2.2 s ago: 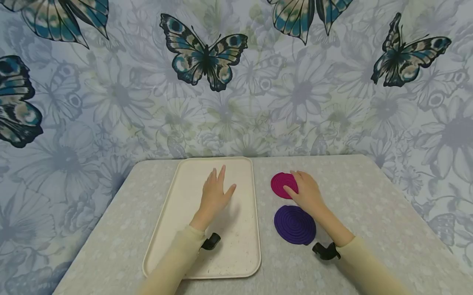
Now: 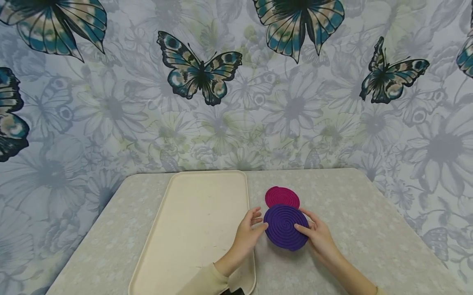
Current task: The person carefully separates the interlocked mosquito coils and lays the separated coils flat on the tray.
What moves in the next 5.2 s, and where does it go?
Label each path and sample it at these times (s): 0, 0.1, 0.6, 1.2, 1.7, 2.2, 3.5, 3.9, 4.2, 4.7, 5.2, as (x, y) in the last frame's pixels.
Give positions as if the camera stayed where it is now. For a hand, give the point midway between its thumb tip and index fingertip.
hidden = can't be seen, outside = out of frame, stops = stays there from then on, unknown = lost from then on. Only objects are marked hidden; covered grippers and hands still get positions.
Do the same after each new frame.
purple mosquito coil: (286, 227) (281, 222) (254, 191) (253, 188) (252, 182) (251, 176) (249, 190) (248, 187) (247, 184) (244, 178) (239, 174)
purple mosquito coil: (286, 227) (281, 222) (254, 191) (253, 188) (252, 182) (251, 176) (256, 189) (259, 183) (263, 180) (266, 175) (264, 172)
left hand: (259, 216) (256, 209) (234, 181) (239, 186) (241, 184) (242, 181) (239, 187) (237, 185) (233, 183) (228, 179) (221, 172)
right hand: (290, 216) (285, 211) (259, 184) (256, 178) (254, 177) (257, 173) (245, 186) (252, 185) (258, 182) (262, 177) (266, 170)

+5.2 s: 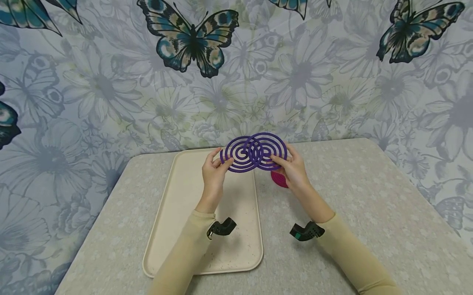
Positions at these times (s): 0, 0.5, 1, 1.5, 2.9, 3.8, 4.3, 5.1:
purple mosquito coil: (241, 154) (242, 150) (239, 151) (232, 152) (220, 147) (200, 164) (197, 170) (197, 171)
purple mosquito coil: (268, 151) (269, 149) (266, 150) (265, 153) (266, 150) (264, 152) (262, 154) (242, 166)
left hand: (221, 153) (222, 150) (221, 153) (211, 150) (200, 148) (182, 164) (173, 167) (169, 166)
right hand: (270, 148) (272, 147) (269, 150) (271, 149) (275, 147) (273, 149) (271, 151) (248, 162)

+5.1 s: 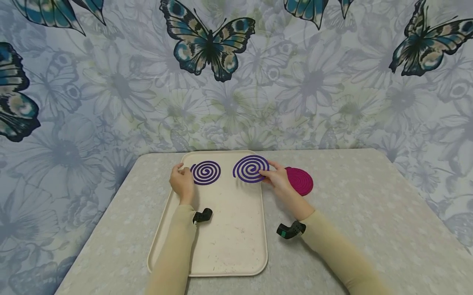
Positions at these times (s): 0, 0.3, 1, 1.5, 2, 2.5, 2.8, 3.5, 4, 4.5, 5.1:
purple mosquito coil: (251, 169) (243, 169) (239, 169) (243, 169) stops
pink mosquito coil: (298, 180) (298, 180) (298, 180) (298, 180) (298, 180) (299, 179) (299, 179) (297, 180) (293, 172) (280, 168) (272, 170)
pink mosquito coil: (298, 180) (298, 180) (298, 180) (298, 180) (298, 180) (299, 179) (299, 179) (297, 180) (293, 172) (280, 168) (272, 170)
left hand: (178, 166) (178, 165) (178, 165) (181, 165) (229, 167) (275, 178) (279, 178) (273, 178) (263, 170) (246, 164) (239, 166)
right hand: (256, 166) (245, 167) (244, 165) (263, 164) (293, 166) (304, 172) (303, 173) (300, 174) (296, 167) (282, 162) (270, 168)

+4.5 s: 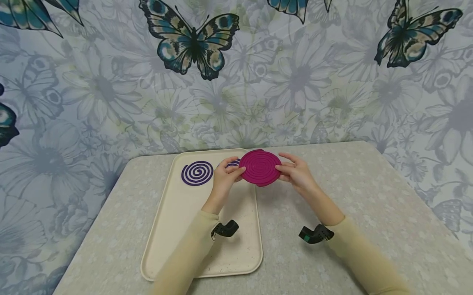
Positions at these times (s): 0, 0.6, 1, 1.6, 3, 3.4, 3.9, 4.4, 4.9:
pink mosquito coil: (260, 167) (251, 169) (251, 171) (256, 168) (256, 161) (252, 163) (254, 163) (254, 165) (250, 167)
pink mosquito coil: (260, 167) (251, 169) (251, 171) (256, 168) (256, 161) (254, 163) (255, 163) (258, 165) (254, 166)
left hand: (237, 163) (229, 165) (231, 164) (231, 165) (247, 168) (246, 169) (246, 169) (246, 170) (243, 167)
right hand: (272, 159) (260, 166) (258, 165) (259, 164) (252, 161) (249, 163) (250, 164) (251, 163) (247, 169)

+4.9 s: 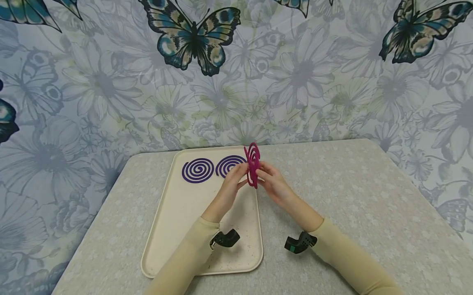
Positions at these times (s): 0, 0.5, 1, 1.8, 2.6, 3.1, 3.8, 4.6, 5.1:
pink mosquito coil: (251, 165) (242, 161) (242, 159) (238, 170) (236, 161) (236, 160) (237, 156) (226, 156) (207, 182)
pink mosquito coil: (254, 164) (257, 157) (261, 158) (256, 167) (266, 156) (266, 156) (269, 151) (272, 147) (262, 156)
left hand: (243, 165) (238, 162) (234, 163) (228, 165) (217, 158) (221, 159) (219, 154) (206, 154) (191, 177)
right hand: (248, 166) (258, 158) (263, 157) (260, 162) (273, 154) (273, 155) (279, 147) (283, 146) (271, 154)

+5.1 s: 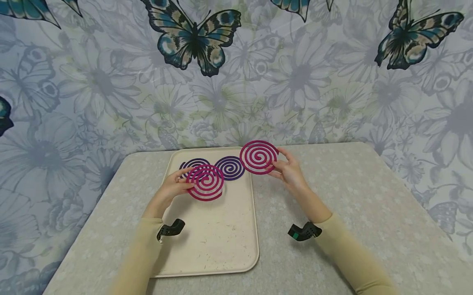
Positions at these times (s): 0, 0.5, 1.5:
pink mosquito coil: (205, 182) (191, 201) (186, 204)
pink mosquito coil: (259, 157) (252, 165) (230, 194)
left hand: (188, 176) (175, 192) (163, 182)
right hand: (269, 155) (261, 161) (237, 186)

